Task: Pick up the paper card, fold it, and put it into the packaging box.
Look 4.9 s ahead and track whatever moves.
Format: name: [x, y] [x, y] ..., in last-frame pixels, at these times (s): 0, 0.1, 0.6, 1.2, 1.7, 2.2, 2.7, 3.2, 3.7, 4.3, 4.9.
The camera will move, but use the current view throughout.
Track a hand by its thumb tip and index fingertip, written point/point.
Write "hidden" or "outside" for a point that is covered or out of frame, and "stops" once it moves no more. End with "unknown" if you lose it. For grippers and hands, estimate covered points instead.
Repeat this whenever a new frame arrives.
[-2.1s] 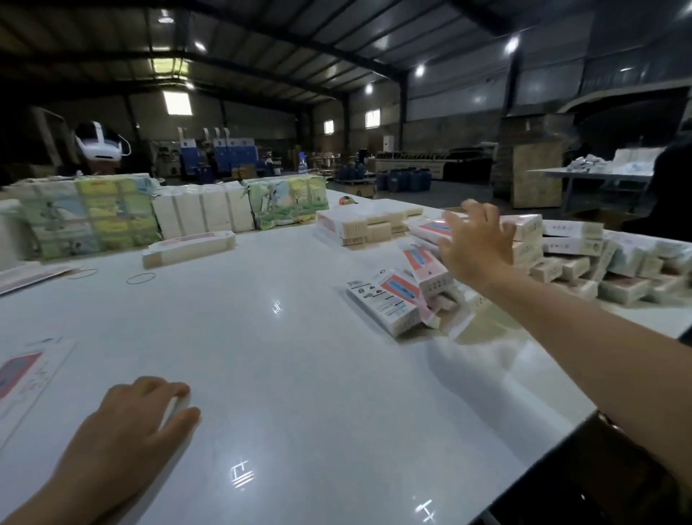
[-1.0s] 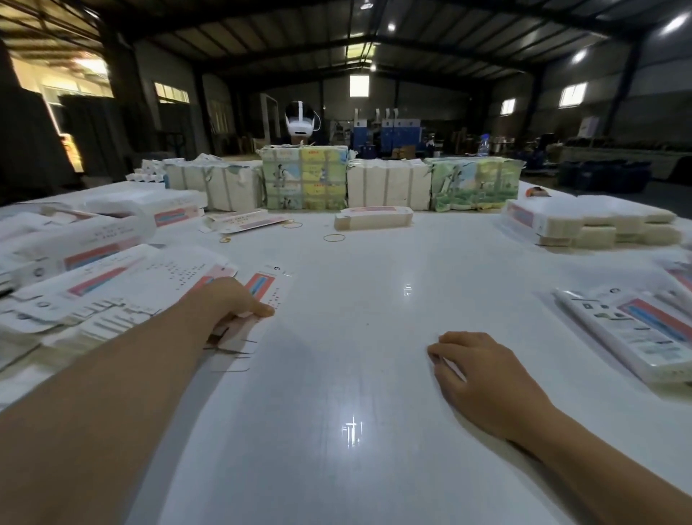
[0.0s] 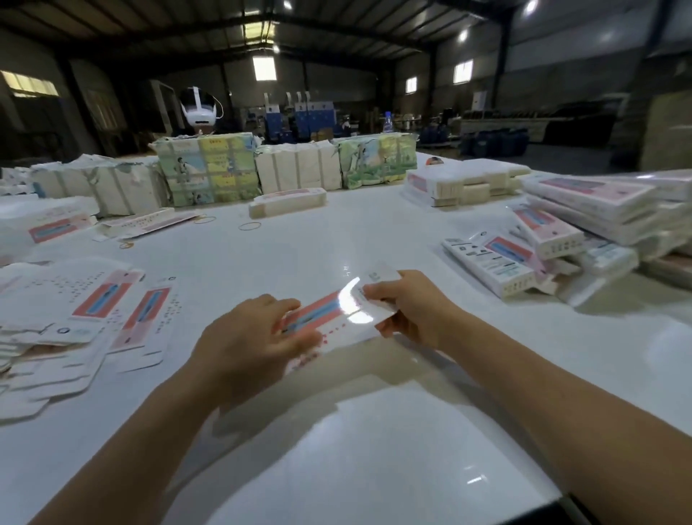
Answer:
white and pink packaging box: [322, 320] [327, 317] [276, 363] [294, 300] [291, 304] [292, 304] [277, 301] [279, 320] [275, 323] stops
left hand: [317, 333]/[306, 301] [342, 367]/[324, 294] [290, 322]/[309, 336] [345, 330]/[308, 250] [330, 339]/[306, 268] [315, 340]/[304, 284] [306, 325]/[274, 278] [324, 335]/[293, 284] [323, 331]/[284, 286] [320, 339]/[284, 286] [319, 332]/[287, 274]
right hand: [363, 293]/[363, 297] [364, 278]/[363, 293] [359, 277]/[353, 279] [351, 280]/[353, 284] [358, 285]/[343, 287] [367, 277]/[356, 288] [351, 285]/[342, 251] [361, 293]/[340, 265] [345, 281]/[365, 220] [347, 289]/[336, 267] [352, 273]/[341, 269]

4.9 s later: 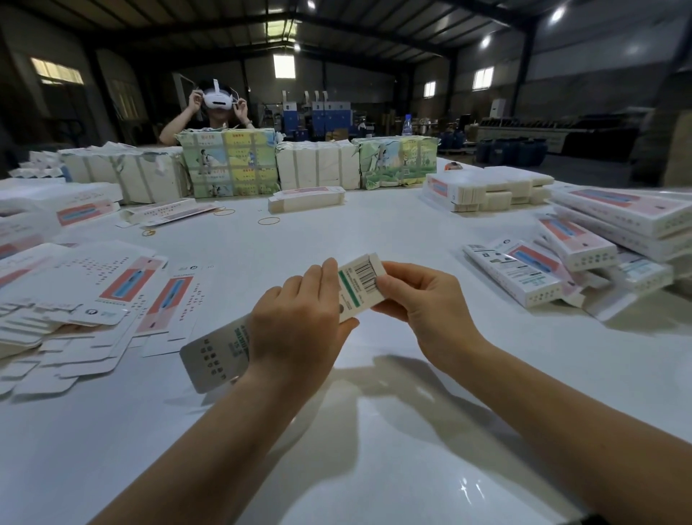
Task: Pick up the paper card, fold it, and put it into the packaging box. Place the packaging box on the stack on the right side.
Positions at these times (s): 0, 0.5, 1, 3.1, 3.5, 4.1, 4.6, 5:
white and pink packaging box: [126, 284] [126, 284] [126, 284] [126, 284] [126, 284] [126, 284] [115, 281] [236, 259]
left hand: [339, 331]/[311, 272] [336, 331]/[321, 273] [329, 336]/[323, 280] unknown
right hand: [376, 274]/[366, 269] [386, 281]/[377, 276] [390, 285]/[369, 282] [653, 212]/[666, 192] [390, 269]/[378, 264] [362, 316]/[352, 315] [368, 328]/[357, 328] [362, 316]/[352, 314]

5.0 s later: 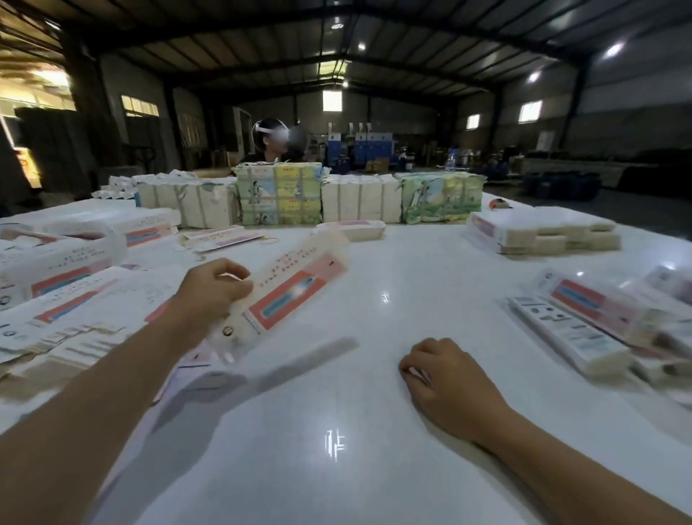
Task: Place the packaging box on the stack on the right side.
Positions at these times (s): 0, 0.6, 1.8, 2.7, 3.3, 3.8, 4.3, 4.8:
white and pink packaging box: [283, 297] [364, 374] [358, 369] [358, 369] [345, 379] [345, 376] [346, 380] [338, 384]
left hand: [249, 281]/[249, 278] [316, 349]/[321, 354] [394, 408]/[378, 337] [421, 378]/[381, 327] [416, 383]/[381, 337] [413, 375]/[376, 331] [415, 384]/[379, 335] [408, 375]/[378, 333]
right hand: [405, 367]/[394, 363] [443, 318]/[417, 333] [447, 353]/[426, 351] [440, 342]/[416, 336] [434, 352]/[415, 320] [430, 347]/[414, 312] [429, 339]/[425, 340] [425, 334]/[409, 353]

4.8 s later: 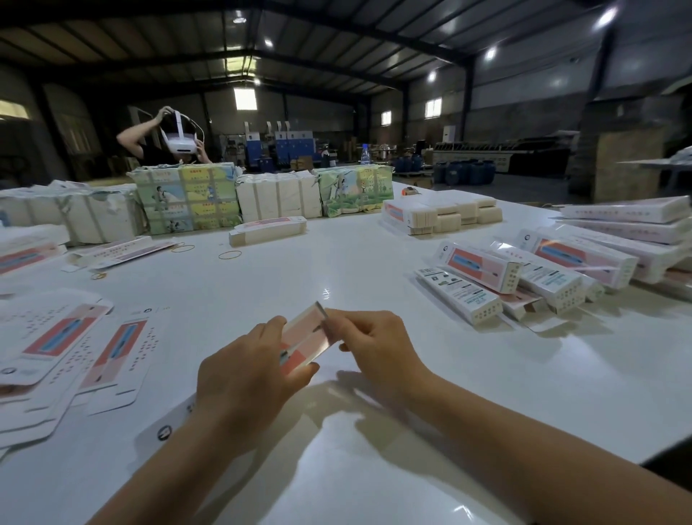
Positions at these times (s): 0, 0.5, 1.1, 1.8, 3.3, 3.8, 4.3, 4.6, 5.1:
white and pink packaging box: [251, 376] [258, 367] [258, 370] [256, 372] [298, 329] [426, 290] [527, 258] stops
left hand: [319, 354]/[289, 321] [321, 355]/[296, 308] [316, 380]/[289, 330] [322, 370]/[296, 319] [303, 356]/[279, 317] unknown
right hand: [329, 313]/[318, 334] [334, 308]/[322, 304] [333, 319]/[322, 316] [343, 320]/[325, 318] [329, 342]/[320, 296] unknown

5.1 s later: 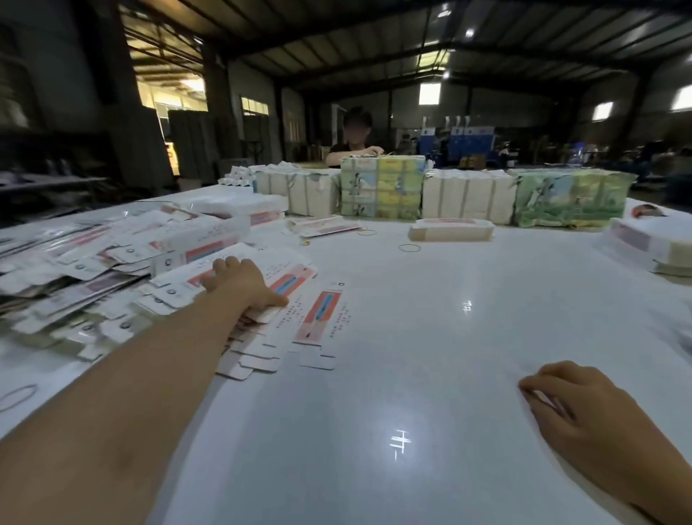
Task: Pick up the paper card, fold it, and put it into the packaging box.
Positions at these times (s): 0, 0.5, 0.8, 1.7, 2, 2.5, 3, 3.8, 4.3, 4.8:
white and pink packaging box: [281, 286] [331, 284] [491, 366] [508, 383] [487, 388] [502, 361] [517, 399] [484, 395] [466, 398] [473, 396]
left hand: [287, 301]/[240, 270] [310, 261]/[304, 258] [437, 333]/[441, 329] [545, 432]/[509, 324] [531, 434]/[508, 333] [543, 381]/[492, 313] [578, 424]/[527, 349] [548, 403]/[507, 334] [547, 404]/[509, 336] [527, 421]/[500, 345]
right hand: [528, 398]/[512, 387] [535, 391]/[514, 378] [568, 381]/[541, 369] [565, 367]/[538, 356] [569, 380]/[554, 371] [593, 363]/[583, 337] [595, 397]/[563, 359] [551, 382]/[554, 348] [563, 366]/[543, 350] [572, 361]/[560, 354]

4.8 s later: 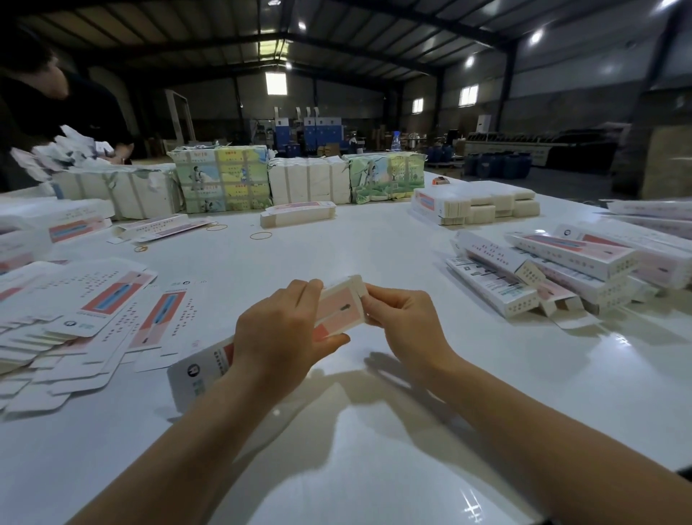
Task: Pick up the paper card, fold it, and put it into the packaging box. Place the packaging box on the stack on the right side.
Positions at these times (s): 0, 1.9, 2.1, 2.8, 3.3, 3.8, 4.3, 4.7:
white and pink packaging box: [276, 336] [567, 230] [559, 229] hidden hidden hidden [545, 238] [545, 238]
white and pink packaging box: [109, 298] [109, 298] [109, 298] [109, 298] [99, 298] [180, 269] [297, 333] [286, 324]
right hand: [356, 291]/[341, 287] [587, 243]/[583, 226] [585, 239]/[581, 218] [316, 337]/[302, 333] [317, 345]/[308, 345] [314, 341]/[306, 340] [357, 294]/[363, 305] [345, 282]/[331, 297]

